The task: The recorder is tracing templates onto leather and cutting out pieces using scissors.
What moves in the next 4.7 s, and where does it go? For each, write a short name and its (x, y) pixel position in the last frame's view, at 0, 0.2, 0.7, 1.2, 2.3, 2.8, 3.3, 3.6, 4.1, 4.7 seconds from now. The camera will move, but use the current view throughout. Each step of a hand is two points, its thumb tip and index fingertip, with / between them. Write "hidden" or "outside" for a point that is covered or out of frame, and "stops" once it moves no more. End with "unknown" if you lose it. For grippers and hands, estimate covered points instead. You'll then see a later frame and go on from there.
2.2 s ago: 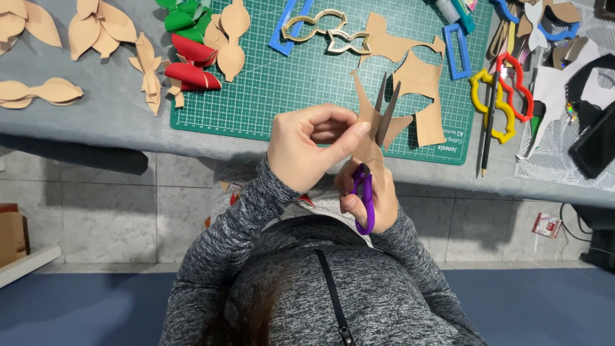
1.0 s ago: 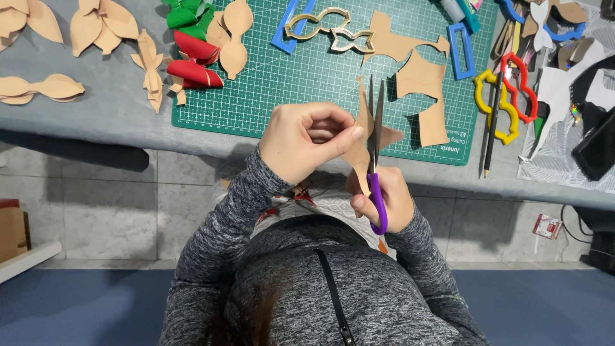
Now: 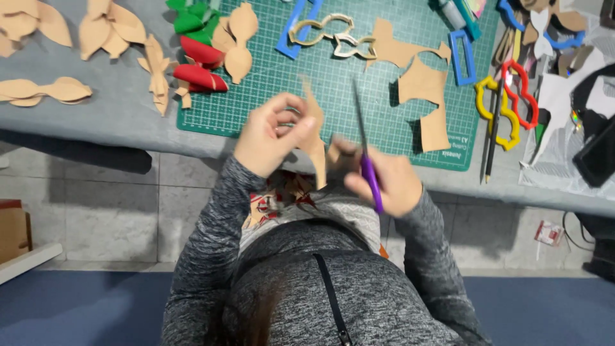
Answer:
purple-handled scissors: (366, 156) (406, 140) (414, 131) (368, 201) (365, 182) (365, 182) (361, 172) (357, 170) (361, 168) (368, 154)
small tan leather piece: (313, 130) (325, 146) (333, 134) (326, 128) (336, 139) (336, 139) (340, 141) (340, 138) (316, 129) (304, 130)
left hand: (310, 123)/(306, 113) (331, 140)/(332, 129) (339, 147)/(341, 139) (335, 141)/(332, 132) (345, 155)/(344, 143) (345, 155)/(343, 144) (352, 147)/(351, 144) (352, 143)/(352, 138) (327, 135)/(328, 128) (308, 141)/(297, 108)
right hand: (350, 174)/(364, 165) (368, 163)/(380, 161) (363, 134)/(389, 143) (363, 238)/(366, 221) (353, 223)/(362, 202) (351, 222)/(363, 202) (338, 212)/(347, 199) (334, 202)/(343, 195) (335, 188)/(342, 191) (343, 172)/(352, 157)

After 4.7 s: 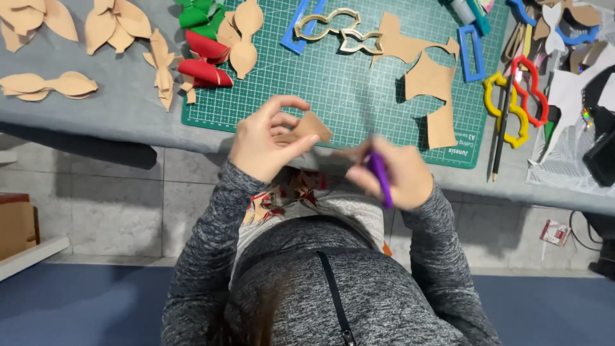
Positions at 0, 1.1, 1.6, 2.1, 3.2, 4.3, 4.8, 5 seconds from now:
purple-handled scissors: (374, 154) (352, 175) (356, 165) (358, 166) (367, 174) (366, 169) stops
small tan leather piece: (310, 128) (354, 97) (364, 104) (366, 106) (376, 123) (374, 129) (371, 126) (370, 126)
left hand: (314, 140)/(303, 106) (340, 121)/(340, 115) (348, 128)/(348, 123) (350, 129)/(349, 126) (351, 141)/(349, 138) (355, 137)/(357, 133) (357, 137)/(354, 130) (356, 135)/(353, 129)
right hand: (348, 172)/(358, 157) (338, 212)/(337, 194) (336, 204)/(340, 187) (337, 205)/(344, 189) (346, 213)/(357, 195) (336, 206)/(347, 184) stops

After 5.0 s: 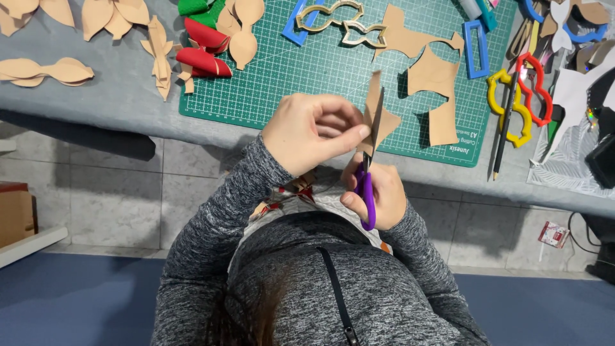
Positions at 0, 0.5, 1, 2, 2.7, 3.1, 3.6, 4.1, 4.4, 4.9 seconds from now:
purple-handled scissors: (368, 163) (372, 156) (371, 157) (375, 163) (376, 162) (375, 161) (372, 171) (383, 161) (386, 161) (391, 163)
small tan leather piece: (377, 122) (379, 121) (377, 123) (375, 125) (371, 118) (378, 108) (361, 93) (362, 122) stops
left hand: (362, 131)/(359, 125) (366, 127)/(366, 121) (369, 129)/(366, 125) (367, 130)/(363, 125) (367, 122)/(360, 116) (367, 122)/(368, 112) (349, 104)/(347, 97) (355, 127)/(357, 118) (356, 130)/(355, 120) (357, 127)/(355, 123)
right hand: (338, 199)/(349, 182) (344, 199)/(350, 184) (348, 200)/(346, 185) (357, 198)/(361, 188) (353, 193)/(365, 190) (352, 193)/(363, 184) (352, 209)/(366, 187) (372, 206)/(384, 182) (375, 208)/(390, 183) (377, 204)/(399, 185)

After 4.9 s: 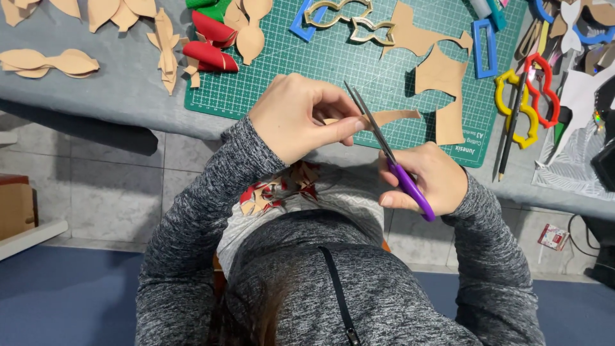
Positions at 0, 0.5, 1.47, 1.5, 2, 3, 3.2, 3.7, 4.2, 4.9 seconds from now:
purple-handled scissors: (392, 161) (386, 162) (365, 158) (371, 158) (358, 124) (365, 188) (372, 187) (419, 182) (501, 162) (509, 128)
small tan leather piece: (363, 120) (366, 125) (348, 119) (341, 118) (280, 132) (153, 78) (148, 57) (130, 46) stops
tan leather remnant with thin tail: (410, 34) (410, 34) (410, 34) (410, 34) (410, 34) (410, 34) (410, 34) (410, 34) (410, 34) (421, 9)
left hand: (358, 124)/(357, 119) (359, 125)/(363, 125) (344, 123)/(347, 123) (339, 123)/(343, 121) (273, 127)/(277, 118) (144, 74)/(144, 73) (136, 49)/(136, 52) (108, 76)/(101, 71) (347, 103)/(338, 95) (407, 78)/(399, 78)
right hand: (378, 202)/(400, 182) (373, 205)/(390, 185) (347, 182)/(357, 183) (350, 181)/(360, 182) (347, 140)/(354, 89) (341, 197)/(339, 178) (347, 196)/(347, 178) (385, 192)/(390, 176) (463, 157)/(473, 155) (457, 125)/(473, 117)

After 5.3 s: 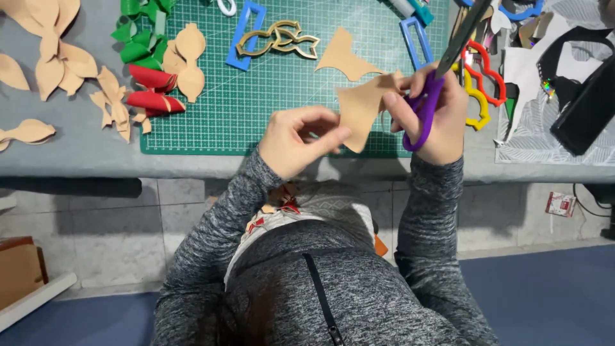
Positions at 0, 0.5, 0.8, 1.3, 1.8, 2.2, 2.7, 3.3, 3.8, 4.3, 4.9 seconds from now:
purple-handled scissors: (439, 74) (391, 63) (409, 155) (345, 174) (347, 171) (349, 173) (350, 170) (351, 168) (352, 171) (353, 168) (356, 174)
large tan leather piece with traced outline: (361, 108) (332, 114) (321, 101) (318, 97) (324, 95) (325, 95) (325, 97) (331, 103) stops
left hand: (342, 128)/(341, 125) (332, 142)/(320, 141) (327, 131)/(319, 131) (323, 128)/(325, 122) (329, 134)/(327, 129) (330, 136)/(329, 129) (336, 132)/(321, 102) (345, 139)/(327, 79) (342, 136)/(323, 74) (343, 142)/(326, 78) (336, 144)/(319, 74)
right hand: (389, 95)/(415, 91) (349, 90)/(375, 85) (376, 189)/(381, 170) (326, 210)/(337, 195) (322, 205)/(336, 189) (322, 209)/(338, 191) (323, 205)/(339, 190) (331, 205)/(336, 190) (332, 206)/(341, 196) (338, 205)/(340, 190) (337, 213)/(351, 200)

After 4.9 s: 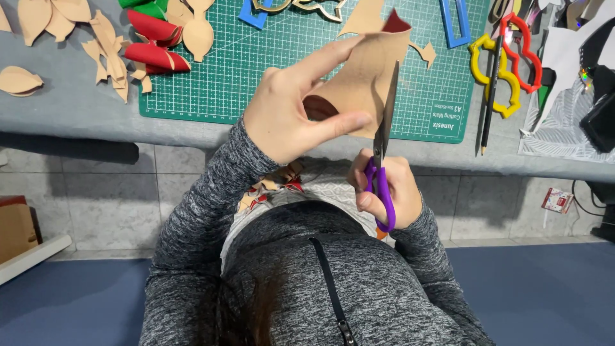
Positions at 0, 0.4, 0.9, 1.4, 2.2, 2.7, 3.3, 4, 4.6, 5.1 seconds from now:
purple-handled scissors: (378, 161) (379, 157) (383, 164) (383, 164) (381, 165) (381, 163) (374, 155) (374, 154) (378, 146) (377, 148)
large tan leather piece with traced outline: (367, 82) (371, 87) (369, 94) (368, 101) (361, 113) (360, 113) (366, 109) (366, 108) (375, 112) (372, 113)
left hand: (363, 126)/(354, 44) (364, 122)/(374, 39) (363, 128)/(384, 40) (359, 135)/(393, 40) (357, 148)/(395, 56) (360, 146)/(385, 50) (362, 119)/(334, 118) (365, 119)/(346, 116) (369, 114)/(358, 109) (365, 111)/(354, 111)
right hand: (356, 202)/(367, 188) (359, 198)/(367, 183) (361, 207)/(374, 191) (365, 209)/(376, 189) (364, 211)/(374, 188) (362, 209)/(377, 189) (351, 195)/(360, 184) (347, 193)/(355, 180) (352, 187)/(348, 170) (355, 189)/(350, 175)

